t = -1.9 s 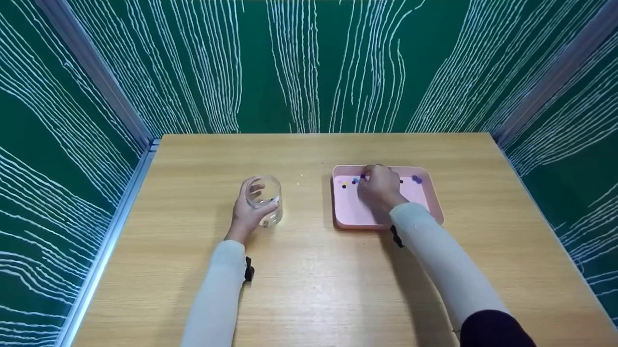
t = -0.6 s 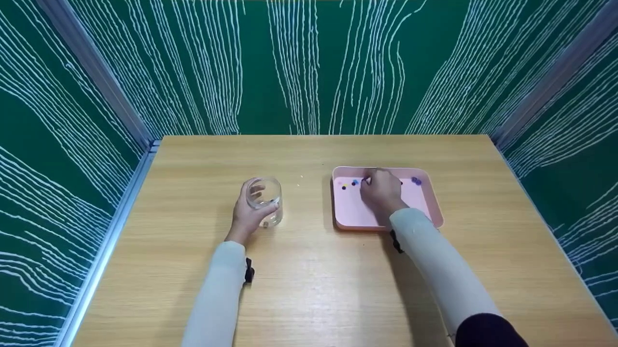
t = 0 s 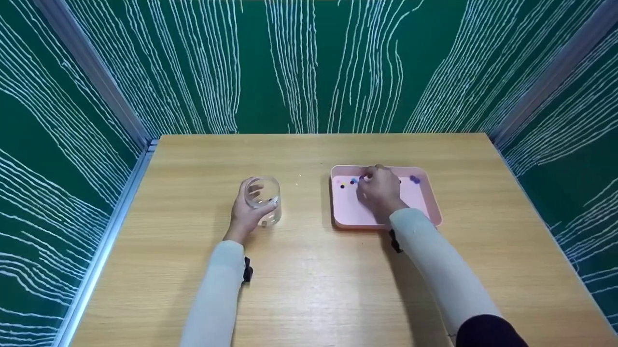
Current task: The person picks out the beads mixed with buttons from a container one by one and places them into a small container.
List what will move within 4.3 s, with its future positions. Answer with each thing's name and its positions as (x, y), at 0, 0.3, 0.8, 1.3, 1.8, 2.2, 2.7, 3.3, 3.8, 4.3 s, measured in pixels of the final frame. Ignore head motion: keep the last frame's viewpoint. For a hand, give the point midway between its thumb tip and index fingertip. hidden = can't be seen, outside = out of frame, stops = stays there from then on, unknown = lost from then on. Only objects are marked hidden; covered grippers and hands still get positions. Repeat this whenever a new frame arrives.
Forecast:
dark blue bead: (361, 178) (362, 178) (360, 177) (357, 176) (355, 175) (357, 174) (356, 175) (351, 173) (344, 173) (338, 172)
right hand: (372, 177) (374, 177) (373, 175) (371, 174) (369, 174) (370, 173) (370, 173) (364, 171) (356, 171) (350, 172)

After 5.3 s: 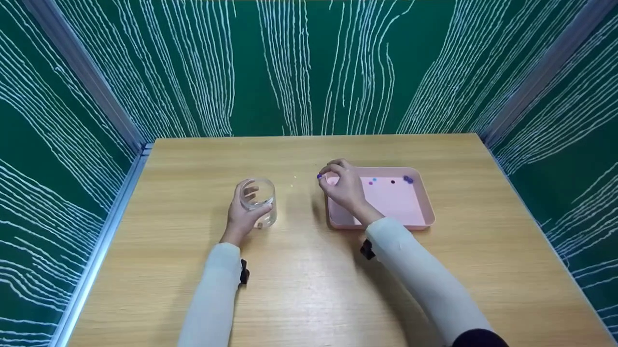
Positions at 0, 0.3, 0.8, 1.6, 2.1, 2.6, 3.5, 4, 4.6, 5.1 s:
dark blue bead: (319, 176) (314, 180) (301, 183) (281, 188) (273, 191) (270, 192) hidden hidden hidden hidden
right hand: (333, 175) (327, 179) (314, 181) (294, 186) (287, 189) (284, 191) (286, 189) (291, 185) (296, 180) (304, 177)

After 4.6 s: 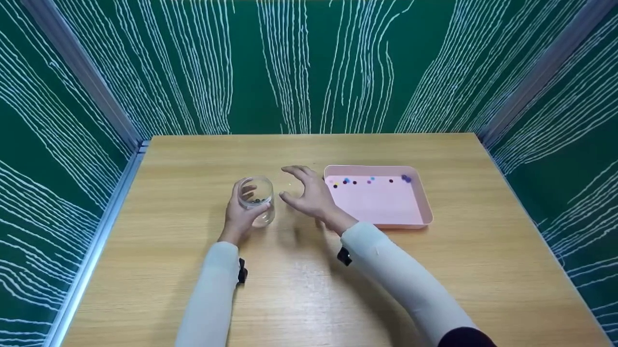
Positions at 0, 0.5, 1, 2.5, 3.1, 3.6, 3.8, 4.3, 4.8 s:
right hand: (294, 179) (303, 175) (313, 173) (349, 167) (363, 162) (375, 161) (379, 160) (389, 161) (400, 162)

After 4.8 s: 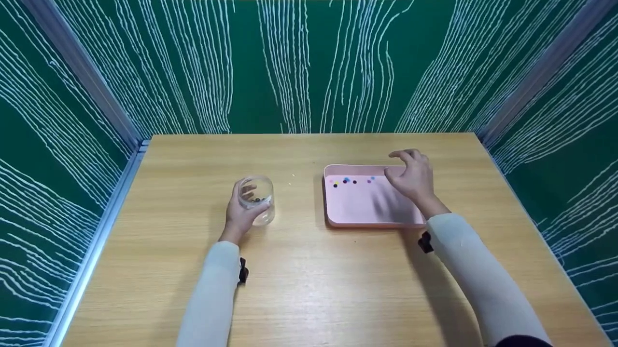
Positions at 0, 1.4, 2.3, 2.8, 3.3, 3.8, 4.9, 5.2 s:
right hand: (400, 161) (421, 178) (416, 179) (418, 176) (416, 175) (419, 176) stops

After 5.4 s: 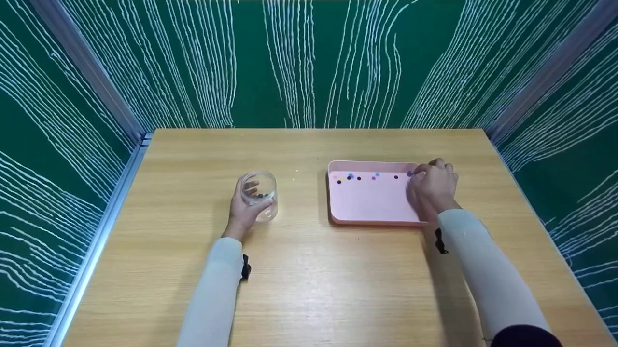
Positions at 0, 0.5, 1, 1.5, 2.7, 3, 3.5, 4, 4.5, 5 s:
light blue bead: hidden (410, 174) (408, 170) (399, 168) (381, 164) (375, 164) (365, 164) (357, 163) (349, 165) (341, 165)
right hand: (428, 174) (427, 173) (423, 169) (414, 168) (395, 163) (390, 164) (379, 162) (369, 162) (362, 164) (354, 164)

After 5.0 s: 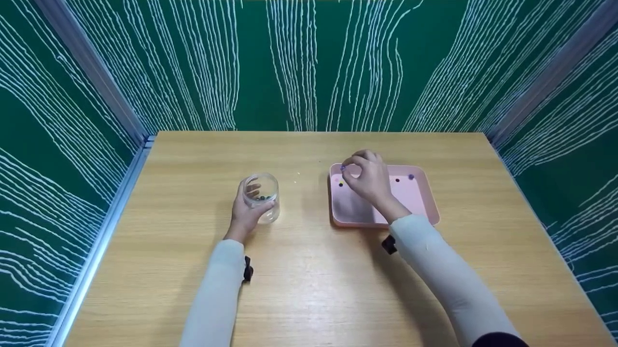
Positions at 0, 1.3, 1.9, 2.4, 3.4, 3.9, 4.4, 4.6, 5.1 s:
light blue bead: (343, 168) (298, 177) (286, 181) (278, 186) (275, 187) hidden hidden hidden hidden
right hand: (356, 167) (310, 175) (298, 179) (291, 184) (287, 186) (288, 187) (289, 183) (291, 181) (297, 175)

